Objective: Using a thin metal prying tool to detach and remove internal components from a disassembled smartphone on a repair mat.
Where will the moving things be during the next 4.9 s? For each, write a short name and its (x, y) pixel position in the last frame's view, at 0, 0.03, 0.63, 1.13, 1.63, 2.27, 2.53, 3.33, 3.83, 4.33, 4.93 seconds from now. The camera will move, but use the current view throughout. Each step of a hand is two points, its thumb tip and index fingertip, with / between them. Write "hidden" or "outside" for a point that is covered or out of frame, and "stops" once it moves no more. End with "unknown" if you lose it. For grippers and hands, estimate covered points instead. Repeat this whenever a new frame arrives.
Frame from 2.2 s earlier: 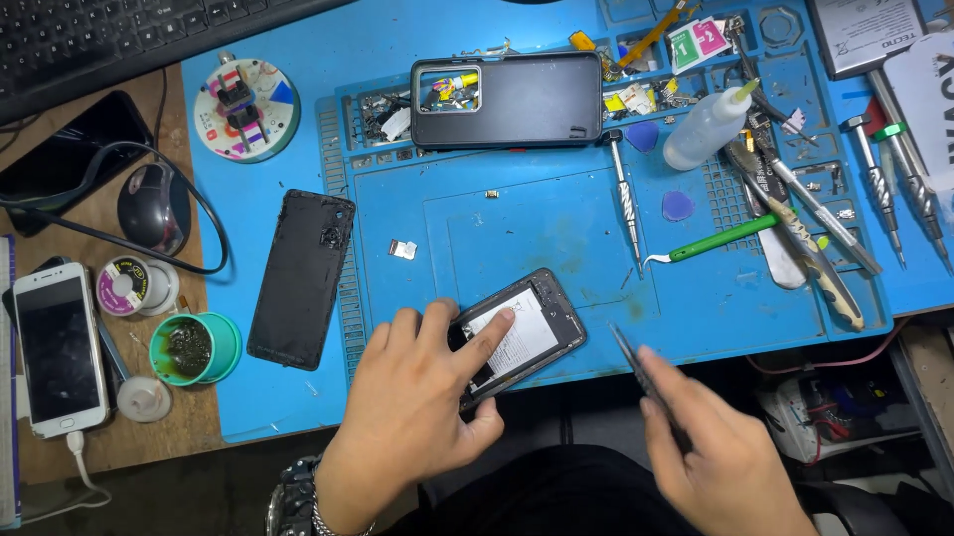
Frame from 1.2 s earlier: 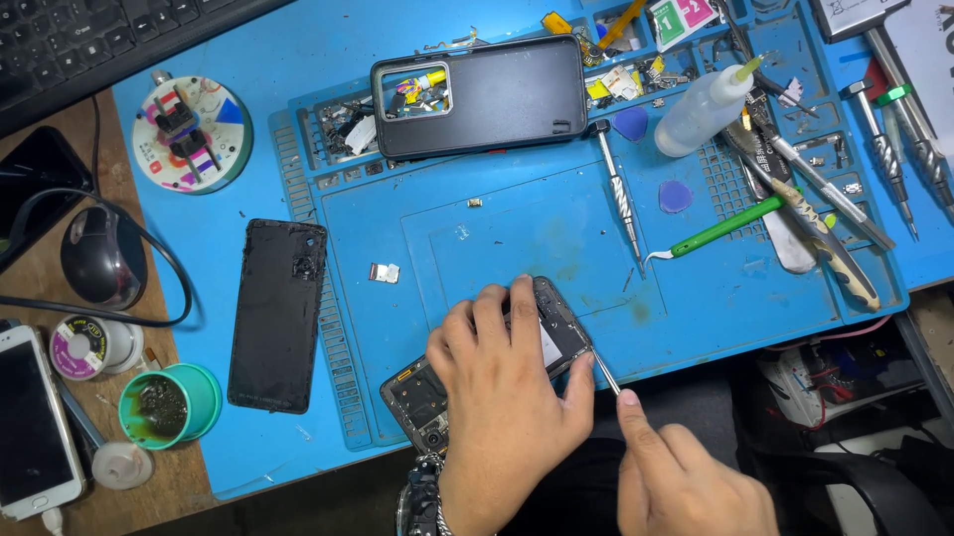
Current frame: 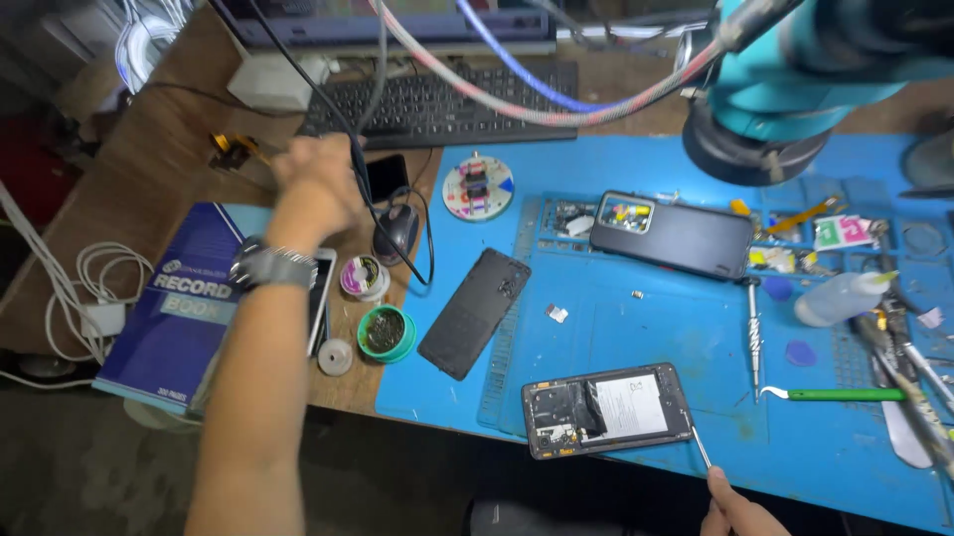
opened smartphone with exposed battery: (605, 411) (605, 411) (605, 411) (605, 411) (584, 412) (590, 409) stops
thin metal tweezers (prying tool): (704, 451) (697, 448) (676, 448) (685, 462) (682, 443) (684, 461) (686, 467) (685, 468) (686, 467) (691, 448) (682, 437)
left hand: (342, 193)/(353, 149) (343, 193)/(358, 147) (335, 187)/(352, 159) (538, 407)/(530, 353) (664, 442)/(628, 366) (671, 442)/(642, 367) (675, 438)/(644, 366) (674, 437)/(643, 366) (673, 439)/(642, 371) (674, 445)/(644, 369) (670, 440)/(641, 363)
right hand: (715, 470)/(733, 510) (714, 477)/(735, 509) (688, 468)/(703, 517) (707, 516)/(694, 471) (706, 488)/(697, 451) (725, 524)/(698, 470) (727, 527)/(700, 475) (726, 529)/(698, 475) (719, 524)/(698, 477) (709, 500)/(703, 458) (705, 483)/(689, 443)

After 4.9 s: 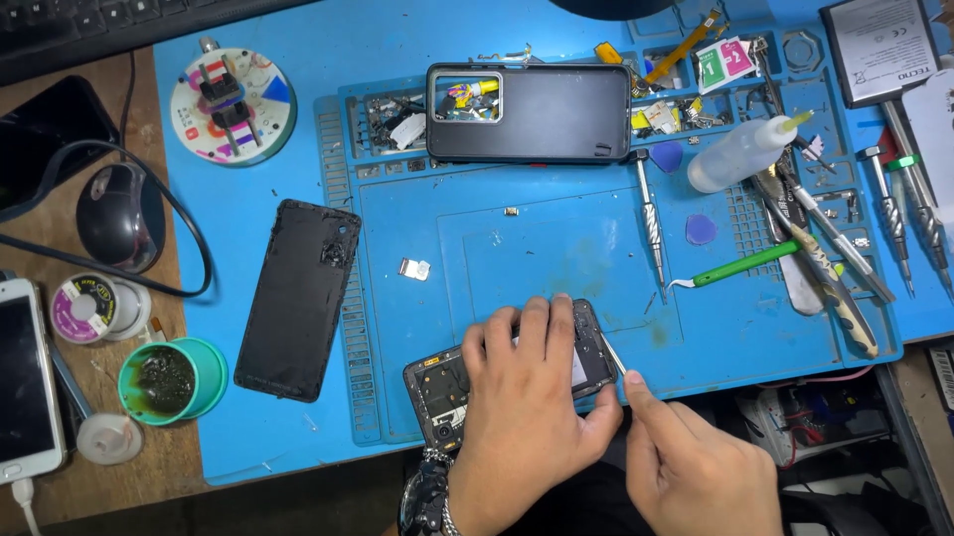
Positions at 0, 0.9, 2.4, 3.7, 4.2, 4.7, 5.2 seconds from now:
thin metal tweezers (prying tool): (620, 365) (623, 367) (614, 353) (622, 370) (617, 358) (616, 346) (624, 332)
left hand: (612, 388)/(563, 299) (611, 387)/(563, 304) (611, 387)/(564, 301) (613, 389)/(583, 313) (615, 388)/(581, 308) (613, 387)/(579, 305) (600, 423)/(583, 314)
right hand: (650, 411)/(630, 373) (655, 418)/(636, 375) (641, 408)/(626, 361) (646, 421)/(638, 379) (642, 409)/(630, 369) (642, 395)/(625, 358) (661, 361)/(628, 328)

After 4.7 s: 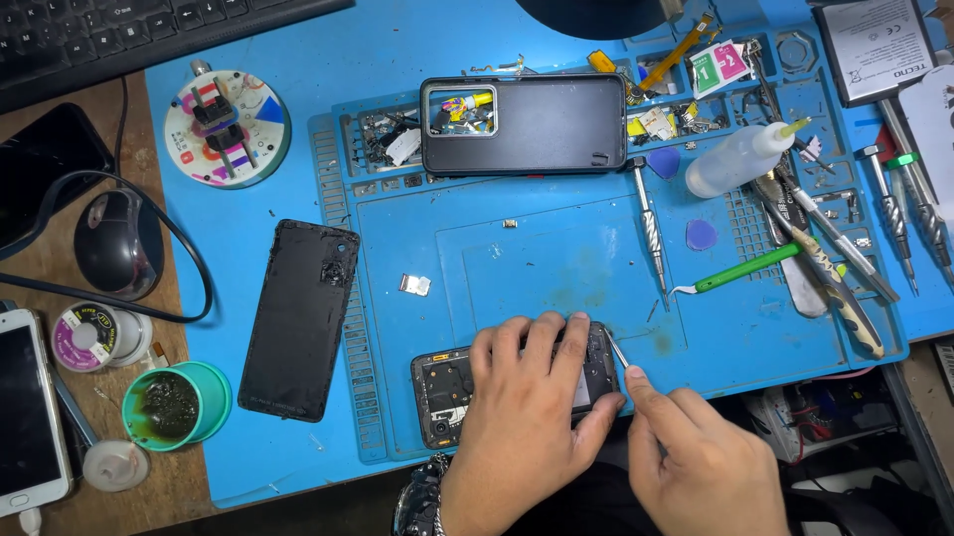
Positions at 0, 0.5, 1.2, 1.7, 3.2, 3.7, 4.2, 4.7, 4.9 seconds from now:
thin metal tweezers (prying tool): (622, 357) (628, 342) (647, 363) (639, 354) (649, 357) (649, 355) (638, 341) stops
left hand: (620, 402)/(582, 318) (608, 437)/(587, 327) (606, 435)/(609, 362) (613, 431)/(610, 340) (613, 420)/(612, 335) (611, 417)/(612, 330) (613, 428)/(614, 337) (620, 432)/(613, 371) (621, 434)/(611, 373)
right hand: (649, 406)/(631, 370) (667, 371)/(633, 338) (683, 409)/(660, 363) (689, 409)/(655, 358) (688, 407)/(660, 357) (685, 406)/(660, 354) (677, 380)/(648, 350) stops

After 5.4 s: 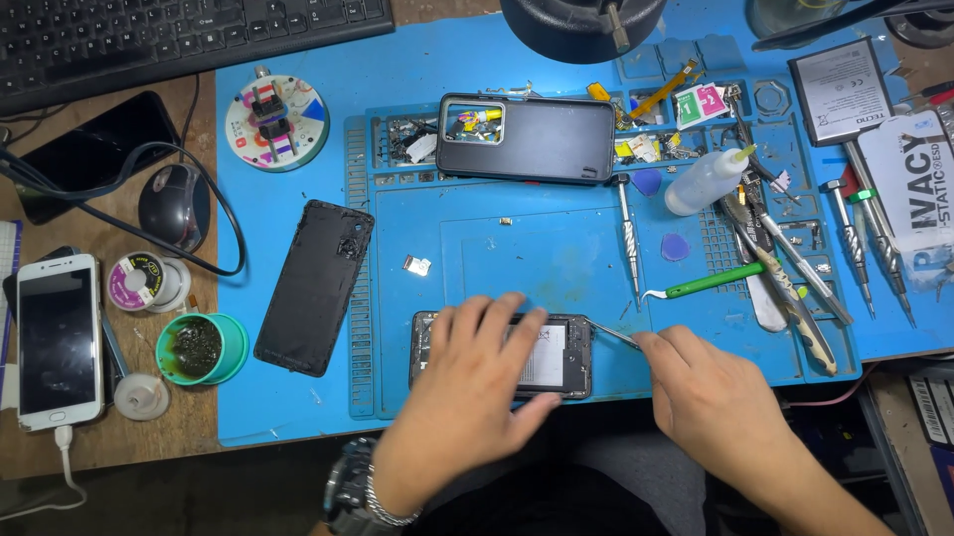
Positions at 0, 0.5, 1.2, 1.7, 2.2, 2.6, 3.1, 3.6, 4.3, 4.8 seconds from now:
thin metal tweezers (prying tool): (620, 337) (638, 347) (692, 412) (675, 415) (672, 421) (633, 488) (668, 399) (622, 342) (611, 333) (599, 333)
left hand: (557, 405)/(542, 317) (524, 411)/(531, 323) (593, 358)/(582, 357) (584, 378)/(573, 373) (557, 366)/(571, 369) (605, 492)/(614, 469) (512, 468)/(513, 464) (515, 396)/(439, 307) stops
right hand: (669, 369)/(640, 338) (664, 364)/(637, 346) (686, 429)/(677, 389) (672, 428)/(660, 390) (672, 439)/(659, 400) (663, 512)/(628, 474) (679, 426)/(663, 370) (658, 370)/(631, 345) (662, 350)/(625, 344) (645, 354)/(613, 339)

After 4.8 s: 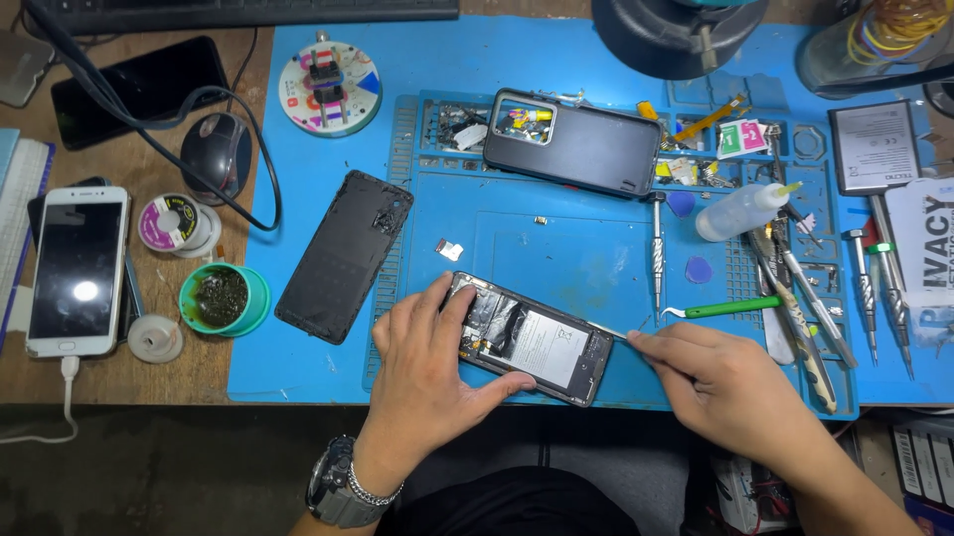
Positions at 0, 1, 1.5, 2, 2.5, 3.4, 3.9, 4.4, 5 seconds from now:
thin metal tweezers (prying tool): (619, 335) (629, 338) (637, 354) (637, 349) stops
right hand: (662, 361)/(632, 343) (676, 368)/(643, 351) (668, 381)/(648, 355) (669, 380)/(647, 354) (675, 375)/(647, 352) (658, 373)/(638, 349) (666, 386)/(644, 352) (670, 375)/(646, 355) (656, 367)/(645, 357)

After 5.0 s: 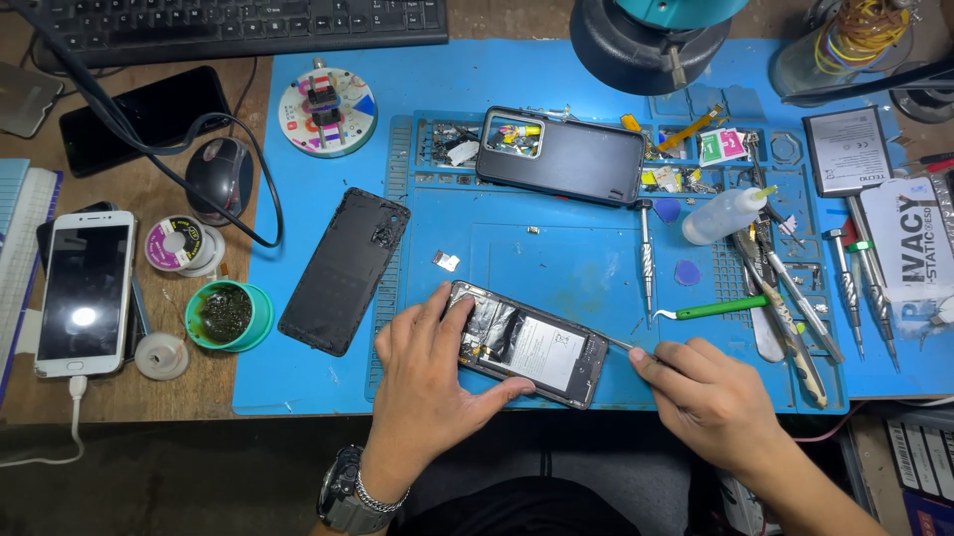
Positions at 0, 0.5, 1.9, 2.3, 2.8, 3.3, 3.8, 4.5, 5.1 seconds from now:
right hand: (648, 367)/(636, 357) (658, 379)/(638, 354) (649, 369)/(631, 344) (652, 376)/(630, 346) (645, 381)/(627, 344) (643, 372)/(626, 344) (643, 373)/(620, 339) stops

